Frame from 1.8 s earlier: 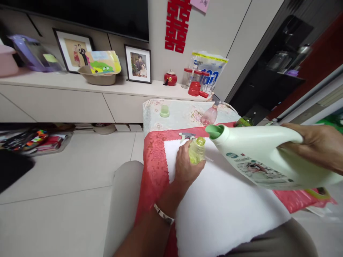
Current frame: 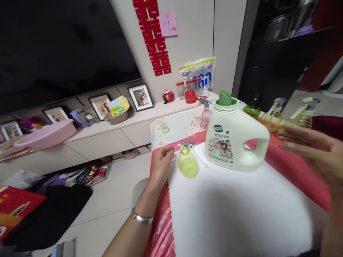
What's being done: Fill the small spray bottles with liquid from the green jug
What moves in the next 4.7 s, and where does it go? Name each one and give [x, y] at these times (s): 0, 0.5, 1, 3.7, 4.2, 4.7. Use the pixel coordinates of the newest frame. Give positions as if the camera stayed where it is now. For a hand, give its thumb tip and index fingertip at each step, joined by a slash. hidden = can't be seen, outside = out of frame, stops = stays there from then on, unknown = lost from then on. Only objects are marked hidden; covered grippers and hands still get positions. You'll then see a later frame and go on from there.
small yellow bottle: [188, 163] [188, 163] [188, 163] [206, 177] [211, 179] [213, 180]
grey and green trigger spray head: [186, 144] [187, 145] [182, 142] hidden [239, 158] [224, 160]
left hand: [174, 149]/[174, 147] [185, 148]/[186, 144] [178, 144]/[182, 144] [215, 176]/[215, 165] [221, 179]/[220, 167] [222, 179]/[221, 168]
right hand: [282, 146]/[283, 128] [294, 138]/[296, 125] [299, 140]/[301, 125] unknown

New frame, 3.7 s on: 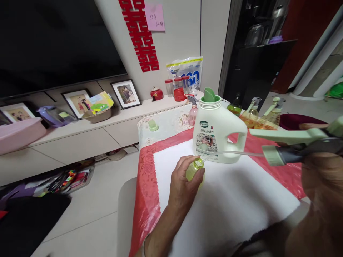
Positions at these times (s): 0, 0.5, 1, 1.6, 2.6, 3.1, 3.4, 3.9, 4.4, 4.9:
small yellow bottle: [193, 171] [197, 173] [199, 173] [198, 173] [194, 180] stops
grey and green trigger spray head: hidden [221, 150] [208, 153] [204, 154] [191, 155] [190, 156] stops
left hand: [201, 169]/[201, 159] [206, 171]/[205, 160] [207, 171]/[206, 161] [207, 170]/[203, 160] [189, 165]/[192, 157] [187, 167]/[186, 160] [187, 166]/[186, 159] [183, 166]/[184, 158] stops

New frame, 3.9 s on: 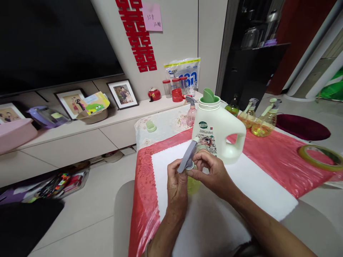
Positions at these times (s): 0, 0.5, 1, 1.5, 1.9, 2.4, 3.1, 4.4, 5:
small yellow bottle: [192, 183] [192, 183] [192, 183] [192, 182] [192, 182] [193, 184] [192, 184] [203, 176] [195, 173]
grey and green trigger spray head: [188, 156] [187, 155] [188, 156] [189, 156] [192, 160] [188, 164] [186, 164] [220, 148] [203, 140]
left hand: [183, 167]/[184, 160] [184, 166]/[183, 159] [182, 165]/[184, 157] [185, 166]/[186, 159] [181, 164]/[179, 158] [187, 168]/[183, 163] [187, 168]/[180, 161] [213, 191]/[199, 164] [211, 185]/[187, 159]
right hand: [187, 170]/[192, 164] [189, 167]/[185, 163] [187, 170]/[183, 159] [192, 166]/[184, 157] [190, 169]/[183, 162] [187, 172]/[188, 162] [189, 168]/[183, 165] [214, 157]/[205, 150] [200, 185]/[192, 151]

